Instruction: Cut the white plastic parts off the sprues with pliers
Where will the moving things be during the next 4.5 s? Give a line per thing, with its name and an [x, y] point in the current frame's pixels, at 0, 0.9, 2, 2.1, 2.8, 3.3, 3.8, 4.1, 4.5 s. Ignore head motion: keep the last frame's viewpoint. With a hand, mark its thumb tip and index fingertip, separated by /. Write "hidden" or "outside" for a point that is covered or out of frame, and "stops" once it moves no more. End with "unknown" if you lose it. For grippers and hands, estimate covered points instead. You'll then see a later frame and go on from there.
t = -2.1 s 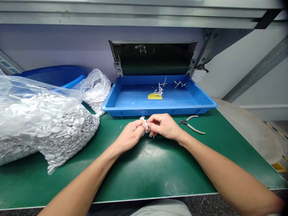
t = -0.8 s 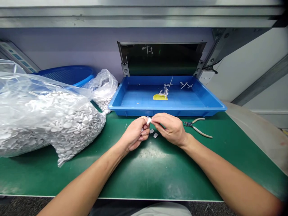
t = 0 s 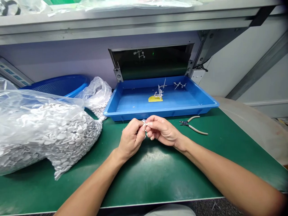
left hand: [144, 128]/[146, 130] [147, 125]/[146, 130] [147, 126]/[148, 130] [148, 127]/[150, 131] [149, 129]/[146, 134] [146, 124]/[145, 129] [146, 123]/[144, 131] [145, 124]/[143, 133] [142, 120]/[142, 130]

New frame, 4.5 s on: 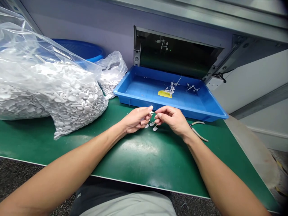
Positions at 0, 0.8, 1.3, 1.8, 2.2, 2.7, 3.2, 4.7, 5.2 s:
small white plastic part: [155, 128] [155, 128] [155, 128] [155, 128] [155, 128] [155, 128] [155, 128] [155, 114] [156, 118]
left hand: [154, 107]/[149, 116] [156, 120]/[158, 119] [158, 117]/[153, 121] [157, 118]/[152, 122] [158, 116]/[155, 119] [156, 117]/[153, 121] [157, 111]/[153, 116] [158, 115]/[154, 119] [158, 118]/[153, 121]
right hand: [158, 116]/[156, 115] [157, 118]/[157, 122] [156, 117]/[155, 116] [158, 118]/[155, 116] [158, 117]/[155, 115] [158, 118]/[153, 115] [158, 115]/[154, 113] [157, 116]/[155, 117] [159, 117]/[153, 116]

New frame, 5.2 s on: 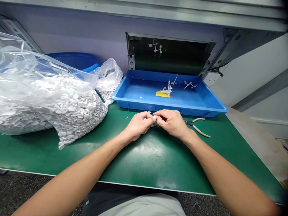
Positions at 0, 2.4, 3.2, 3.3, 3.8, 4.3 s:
small white plastic part: hidden hidden [149, 113] [150, 113] [152, 121] [152, 116]
right hand: [157, 118]/[152, 117] [155, 121]/[150, 122] [150, 116]/[147, 119] [151, 115]/[148, 118] [153, 118]/[151, 123] [153, 115]/[151, 117]

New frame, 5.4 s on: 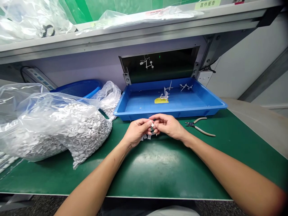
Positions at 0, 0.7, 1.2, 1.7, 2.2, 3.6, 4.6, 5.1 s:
small white plastic part: [152, 125] [148, 122] [136, 119] hidden hidden hidden hidden hidden
left hand: [153, 123]/[154, 123] [149, 120]/[150, 121] [135, 114]/[137, 116] [146, 124]/[146, 125] [151, 127]/[151, 128] [153, 124]/[154, 126] [153, 124]/[152, 129] [153, 122]/[152, 126]
right hand: [154, 126]/[150, 120] [153, 125]/[149, 120] [153, 129]/[149, 127] [153, 132]/[149, 129] [152, 126]/[151, 125] [153, 124]/[152, 124] [155, 126]/[151, 125] [155, 123]/[150, 122]

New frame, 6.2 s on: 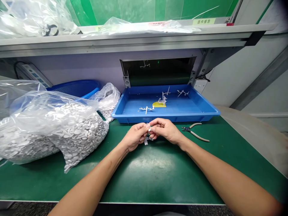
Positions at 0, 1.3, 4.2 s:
left hand: [151, 125]/[147, 132] [140, 122]/[139, 121] [155, 123]/[152, 127]
right hand: [151, 129]/[149, 127] [152, 134]/[151, 135] [152, 127]/[149, 122]

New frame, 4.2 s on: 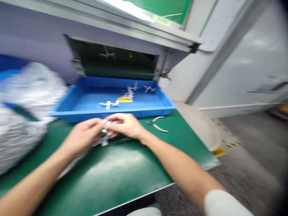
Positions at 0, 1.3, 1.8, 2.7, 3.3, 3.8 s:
small white plastic part: hidden hidden [97, 136] [96, 129] stops
left hand: [108, 124]/[104, 129] [77, 115]/[72, 124] [73, 119]/[76, 122] [99, 128]/[101, 133] [94, 129]/[99, 130] [97, 130]/[99, 134]
right hand: [101, 128]/[100, 123] [103, 133]/[99, 133] [98, 136]/[100, 137] [98, 129]/[96, 129] [98, 126]/[98, 125] [98, 129]/[95, 127]

